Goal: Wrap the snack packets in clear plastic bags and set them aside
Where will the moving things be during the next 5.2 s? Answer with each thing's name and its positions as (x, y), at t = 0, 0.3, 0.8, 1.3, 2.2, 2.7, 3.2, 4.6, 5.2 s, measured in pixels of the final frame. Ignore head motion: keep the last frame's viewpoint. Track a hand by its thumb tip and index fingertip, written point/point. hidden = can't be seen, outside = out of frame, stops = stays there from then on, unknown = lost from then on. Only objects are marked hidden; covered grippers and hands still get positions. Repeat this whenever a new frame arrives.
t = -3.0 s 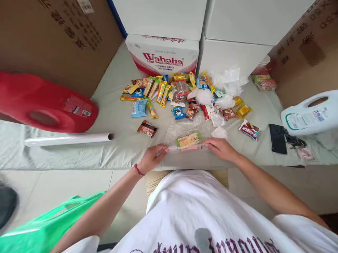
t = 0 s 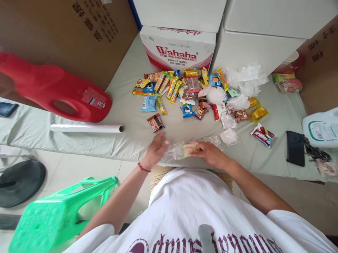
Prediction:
green-edged cracker packet: (191, 149) (191, 148) (196, 146) (202, 138) (281, 109) (288, 84) (289, 88) stops
clear plastic wrap sheet: (187, 150) (194, 148) (197, 146) (202, 138) (281, 109) (288, 84) (289, 88) stops
clear plastic wrap sheet: (229, 137) (229, 137) (229, 137) (229, 137) (229, 137) (229, 137) (229, 137) (198, 134) (201, 136)
left hand: (167, 143)/(166, 139) (182, 150)/(180, 152) (194, 148)/(188, 138) (200, 146)/(202, 145) (173, 147)/(173, 145) (175, 145)/(176, 145) (174, 148)/(176, 147) (194, 126)/(192, 132) (185, 126)/(182, 129)
right hand: (194, 155)/(189, 154) (195, 161)/(190, 156) (209, 144)/(209, 137) (209, 140)/(205, 139) (293, 98)/(295, 100) (298, 79)/(293, 81) unknown

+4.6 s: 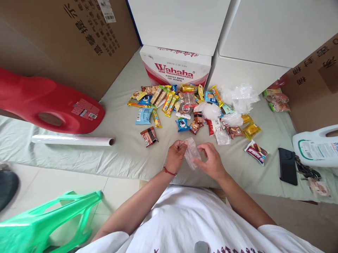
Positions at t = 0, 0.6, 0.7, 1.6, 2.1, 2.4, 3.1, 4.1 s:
clear plastic wrap sheet: (192, 153) (196, 155) (197, 155) (221, 145) (205, 159) (214, 155) (188, 156) (188, 157)
left hand: (188, 143)/(186, 148) (179, 143)/(176, 145) (177, 142)/(176, 147) (216, 156)/(213, 161) (194, 154)/(192, 148) (213, 158)/(210, 148) (176, 140)/(176, 145) (165, 143)/(162, 147)
right hand: (194, 154)/(197, 150) (208, 142)/(208, 143) (208, 142)/(209, 144) (228, 145)/(229, 147) (221, 151)/(221, 152) (216, 154)/(215, 156) (204, 153)/(206, 154) (219, 156)/(220, 154)

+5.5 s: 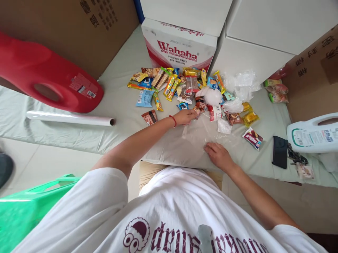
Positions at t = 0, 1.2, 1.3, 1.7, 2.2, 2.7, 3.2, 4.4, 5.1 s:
clear plastic wrap sheet: (200, 135) (208, 149) (210, 149) (208, 143) (200, 144) (197, 143) (194, 146) stops
maroon and white snack packet: (252, 138) (252, 138) (252, 138) (252, 138) (252, 138) (252, 138) (252, 138) (189, 139) (188, 139)
left hand: (199, 112)/(196, 119) (185, 131)/(187, 136) (192, 137)/(195, 141) (201, 138)/(201, 130) (178, 147)/(187, 129) (180, 138)/(181, 135) (187, 134)/(188, 126) (177, 135)/(182, 125) (177, 135)/(181, 126)
right hand: (209, 151)/(203, 148) (184, 152)/(187, 141) (183, 153)/(185, 143) (222, 143)/(225, 138) (225, 127)/(224, 127) (183, 156)/(178, 149) (225, 147)/(222, 140) (188, 135)/(191, 132) (171, 80)/(171, 80)

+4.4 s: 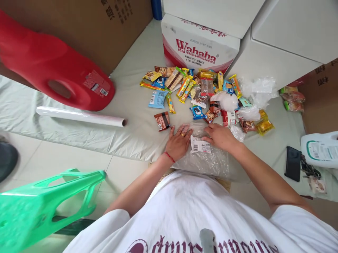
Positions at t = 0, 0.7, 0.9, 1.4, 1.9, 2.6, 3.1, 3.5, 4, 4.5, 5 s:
clear plastic wrap sheet: (203, 152) (203, 152) (203, 152) (203, 152) (203, 152) (203, 152) (199, 146) (196, 149) (201, 150) (194, 151) (195, 149)
green-edged wafer packet with brown stripe: (175, 79) (175, 79) (173, 84) (171, 82) (198, 143) (202, 146) (202, 145) (197, 144) (199, 145) (197, 145) (196, 146)
left hand: (189, 140)/(193, 129) (188, 140)/(192, 130) (188, 140)/(192, 130) (187, 140)/(192, 130) (186, 139)/(192, 130) (196, 151)/(203, 145) (200, 152)/(205, 148) (199, 151)/(205, 148) (199, 147)/(196, 136) (181, 172)/(187, 168) (185, 165)/(190, 164)
right hand: (201, 141)/(203, 137) (184, 81)/(184, 81) (181, 87)/(182, 88) (172, 78)/(176, 78) (202, 139)/(198, 136) (202, 140)/(199, 137) (199, 127)/(200, 127) (204, 144)/(199, 144) (204, 151)/(195, 147) (201, 153)/(193, 147) (198, 157)/(192, 148)

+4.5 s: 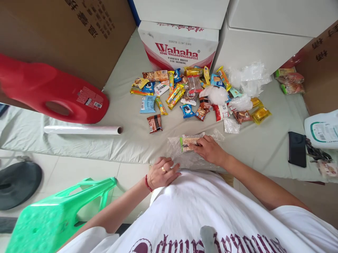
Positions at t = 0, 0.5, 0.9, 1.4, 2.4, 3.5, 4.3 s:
clear plastic wrap sheet: (193, 149) (192, 148) (195, 145) (198, 146) (202, 143) (195, 144) (194, 144)
green-edged wafer packet with brown stripe: (192, 143) (191, 145) (192, 143) (194, 142) (202, 142) (192, 145) (190, 144)
left hand: (179, 171)/(183, 166) (180, 164)/(186, 162) (186, 143)/(188, 145) (185, 141)/(190, 140) (197, 142)/(198, 146) (192, 163)/(180, 136) (184, 148)/(177, 143)
right hand: (197, 150)/(188, 145) (193, 155)/(187, 146) (195, 154)/(189, 147) (194, 140)/(194, 140) (217, 134)/(213, 132) (199, 146)/(192, 140) (199, 146)/(191, 141)

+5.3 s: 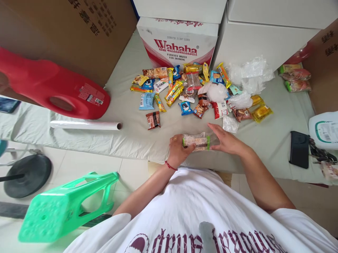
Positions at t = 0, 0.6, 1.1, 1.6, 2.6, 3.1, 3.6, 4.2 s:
clear plastic wrap sheet: (196, 142) (196, 140) (191, 136) (187, 137) (190, 136) (190, 135) (191, 138) (195, 132)
maroon and white snack packet: hidden (193, 147) (183, 142) (184, 143) (184, 141) (184, 141) (187, 143) (194, 127)
green-edged wafer packet with brown stripe: (196, 141) (192, 139) (182, 135) (184, 136) (184, 134) (184, 134) (187, 136) (193, 132)
left hand: (193, 145)/(187, 142) (193, 142)/(185, 138) (182, 138)/(176, 131) (184, 138)/(178, 133) (185, 137)/(179, 131) (185, 136)/(179, 132) (187, 137)/(183, 134) (195, 137)/(194, 129)
right hand: (209, 147)/(205, 124) (210, 145)/(209, 127) (220, 142)/(214, 143) (201, 139)/(198, 137) (207, 148)/(204, 148) (198, 151)/(200, 143) (206, 141)/(205, 142) (201, 133)/(200, 137)

